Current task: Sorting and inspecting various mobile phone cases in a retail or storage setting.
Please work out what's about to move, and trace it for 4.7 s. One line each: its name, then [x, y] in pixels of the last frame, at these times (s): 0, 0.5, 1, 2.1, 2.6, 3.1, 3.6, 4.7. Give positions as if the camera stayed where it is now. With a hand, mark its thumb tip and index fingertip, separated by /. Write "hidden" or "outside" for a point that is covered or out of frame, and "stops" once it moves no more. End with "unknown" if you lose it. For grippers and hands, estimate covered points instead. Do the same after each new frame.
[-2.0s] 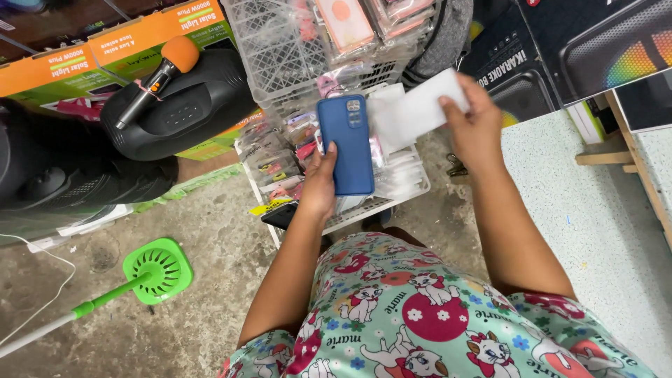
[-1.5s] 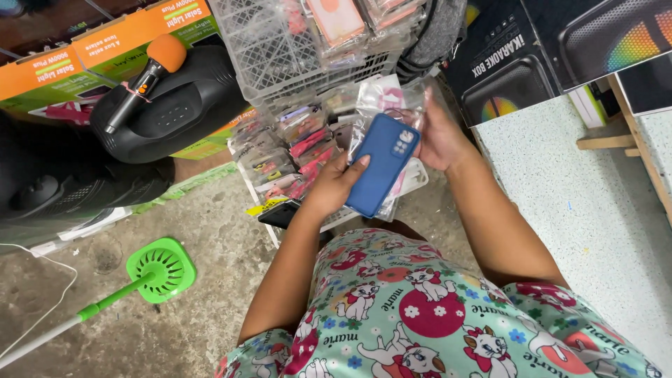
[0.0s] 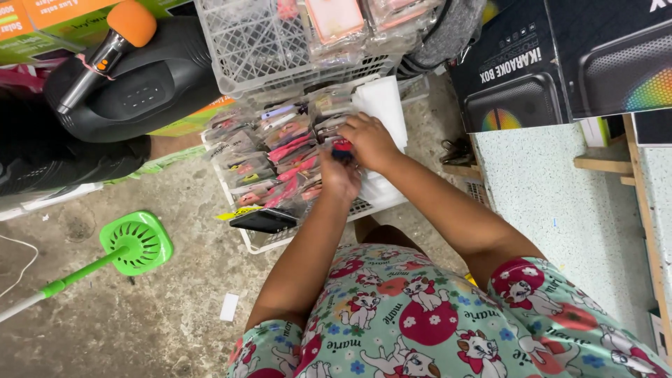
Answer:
peach-pink phone case in plastic sleeve: [336, 17] [336, 17] [336, 17] [347, 44] [340, 66] [340, 70] [333, 70] [322, 111]
white foam insert with round hole: [336, 17] [336, 17] [336, 17] [347, 50] [340, 70] [338, 73] [333, 74] [322, 113]
left hand: [326, 146]/[347, 142] [336, 149]/[347, 142] [340, 150]/[352, 154] [312, 102]/[338, 104] [325, 108]/[320, 97] [337, 115]/[327, 92] [320, 97]/[336, 91] [323, 100]/[332, 101]
right hand: [355, 150]/[341, 138] [350, 152]/[344, 137] [366, 87]/[357, 67] [363, 92]/[360, 86] [369, 108]/[366, 97] [357, 96]/[372, 78] [359, 102]/[361, 83] [359, 130]/[354, 114]

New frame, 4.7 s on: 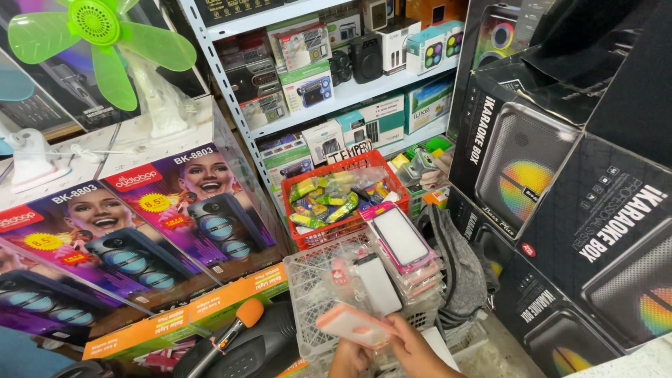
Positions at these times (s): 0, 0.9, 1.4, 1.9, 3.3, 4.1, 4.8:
peach-pink phone case in plastic sleeve: [356, 327] [378, 325] [386, 343] [393, 359] [322, 318] [411, 320] [397, 345]
white foam insert with round hole: [357, 328] [379, 328] [387, 347] [396, 367] [451, 348] hidden hidden
left hand: [359, 316]/[366, 315] [366, 335]/[369, 326] [375, 355]/[383, 348] [378, 365]/[387, 359] [321, 333]/[317, 328] [390, 327]/[384, 313] [366, 349]/[382, 349]
right hand: [388, 339]/[382, 325] [400, 357]/[406, 317] [398, 374]/[388, 340] [398, 355]/[397, 325] [481, 358]/[505, 354] [411, 309]/[409, 279] [398, 344]/[393, 337]

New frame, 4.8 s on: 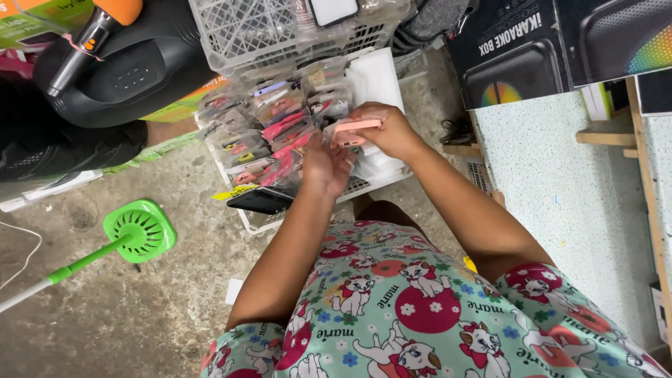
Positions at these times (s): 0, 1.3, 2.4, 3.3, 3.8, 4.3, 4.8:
peach-pink phone case in plastic sleeve: [354, 130] [334, 128] [361, 166] hidden hidden hidden hidden
dark grey phone case in plastic sleeve: [334, 11] [334, 11] [339, 22] [328, 59] [331, 84] [337, 106] [343, 117]
white foam insert: [334, 9] [334, 9] [339, 22] [328, 60] [331, 87] [337, 110] [343, 122]
left hand: [317, 131]/[335, 132] [303, 124]/[329, 119] [293, 85]/[311, 87] [302, 63]/[324, 64] [311, 90]/[343, 89] [321, 113]/[337, 105] [326, 123]/[335, 115]
right hand: [356, 129]/[351, 121] [348, 121]/[342, 100] [354, 83]/[341, 59] [350, 121]/[343, 103] [342, 162]/[335, 132] [340, 134]/[337, 86] [339, 132]/[342, 62]

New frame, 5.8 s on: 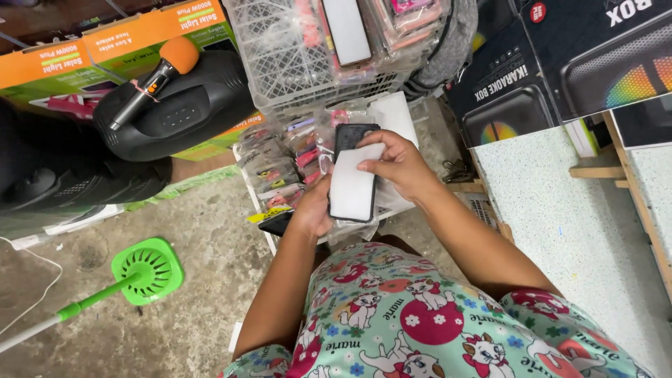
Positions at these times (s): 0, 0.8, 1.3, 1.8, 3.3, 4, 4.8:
dark grey phone case in plastic sleeve: [355, 171] [338, 173] [364, 173] [383, 152] [357, 161] [354, 165] [368, 194]
black gold-edged phone case in plastic sleeve: [345, 29] [345, 29] [345, 29] [345, 29] [345, 29] [345, 29] [354, 50]
white foam insert: [354, 182] [404, 141] hidden hidden hidden hidden hidden
white foam insert: [345, 28] [345, 28] [345, 28] [345, 28] [345, 28] [345, 28] [354, 49]
left hand: [332, 168]/[349, 166] [334, 176]/[336, 161] [361, 176]/[361, 160] [366, 160]/[355, 153] [344, 168]/[334, 156] [341, 169]/[328, 158] [322, 124]/[325, 127]
right hand: [362, 167]/[360, 147] [416, 120]/[418, 111] [414, 126]/[370, 127] [384, 149]/[385, 132] [362, 160]/[363, 146] [382, 129]/[378, 114] [358, 115]/[353, 109]

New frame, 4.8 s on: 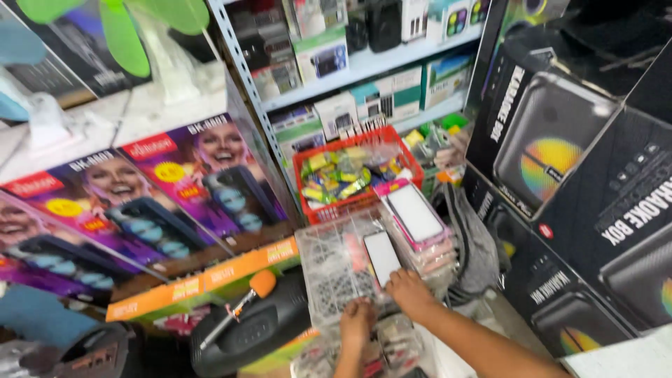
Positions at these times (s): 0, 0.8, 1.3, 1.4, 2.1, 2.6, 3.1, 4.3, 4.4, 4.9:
black gold-edged phone case in plastic sleeve: [382, 258] [382, 277] [382, 293] [382, 298] [381, 320] [375, 319] [386, 329] [421, 307] [430, 293] [417, 316]
white foam insert: [382, 258] [382, 277] [382, 294] [382, 299] [379, 321] [371, 317] [383, 314] hidden hidden hidden
left hand: [367, 302]/[369, 305] [359, 281]/[382, 283] [368, 283]/[381, 283] [369, 288]/[383, 289] [365, 310]/[379, 304] [357, 307]/[374, 302] [378, 322]/[379, 306] [402, 309]/[384, 298] [392, 315]/[374, 306] [409, 377]/[417, 353]
right hand: [397, 294]/[392, 289] [392, 304]/[388, 292] [398, 343]/[394, 326] [397, 349]/[395, 329] [406, 364]/[387, 316] [399, 350]/[385, 327] [409, 303]/[402, 292] [431, 302]/[424, 278] [442, 289]/[440, 265] [429, 310]/[428, 291]

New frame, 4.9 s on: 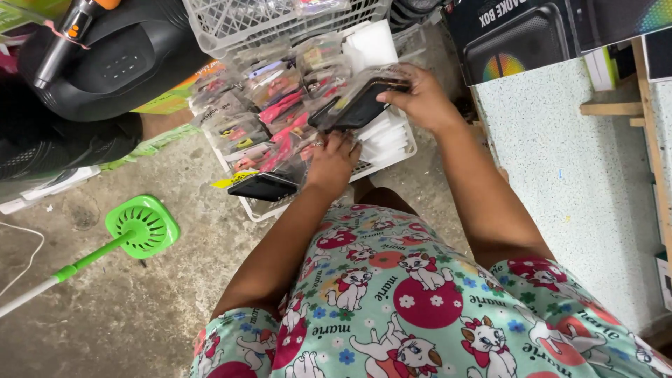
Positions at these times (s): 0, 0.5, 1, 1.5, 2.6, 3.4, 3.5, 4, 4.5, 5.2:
black gold-edged phone case in plastic sleeve: [364, 103] [360, 112] [336, 122] [339, 120] [338, 123] [340, 124] [340, 124] [340, 124] [340, 124] [337, 130]
left hand: [347, 165]/[358, 144] [337, 160]/[341, 140] [334, 166]/[337, 144] [330, 158]/[328, 150] [341, 165]/[327, 132] [316, 169]/[330, 149] [311, 169]/[323, 149] [302, 178]/[297, 163] [311, 170]/[308, 155] [330, 170]/[312, 141]
right hand: [379, 97]/[382, 73] [366, 108]/[368, 90] [349, 123]/[335, 113] [359, 117]/[352, 102] [345, 121]/[350, 90] [353, 150]/[356, 136] [343, 169]/[341, 149] [330, 161]/[336, 143] [344, 160]/[351, 129] [346, 149]/[347, 139]

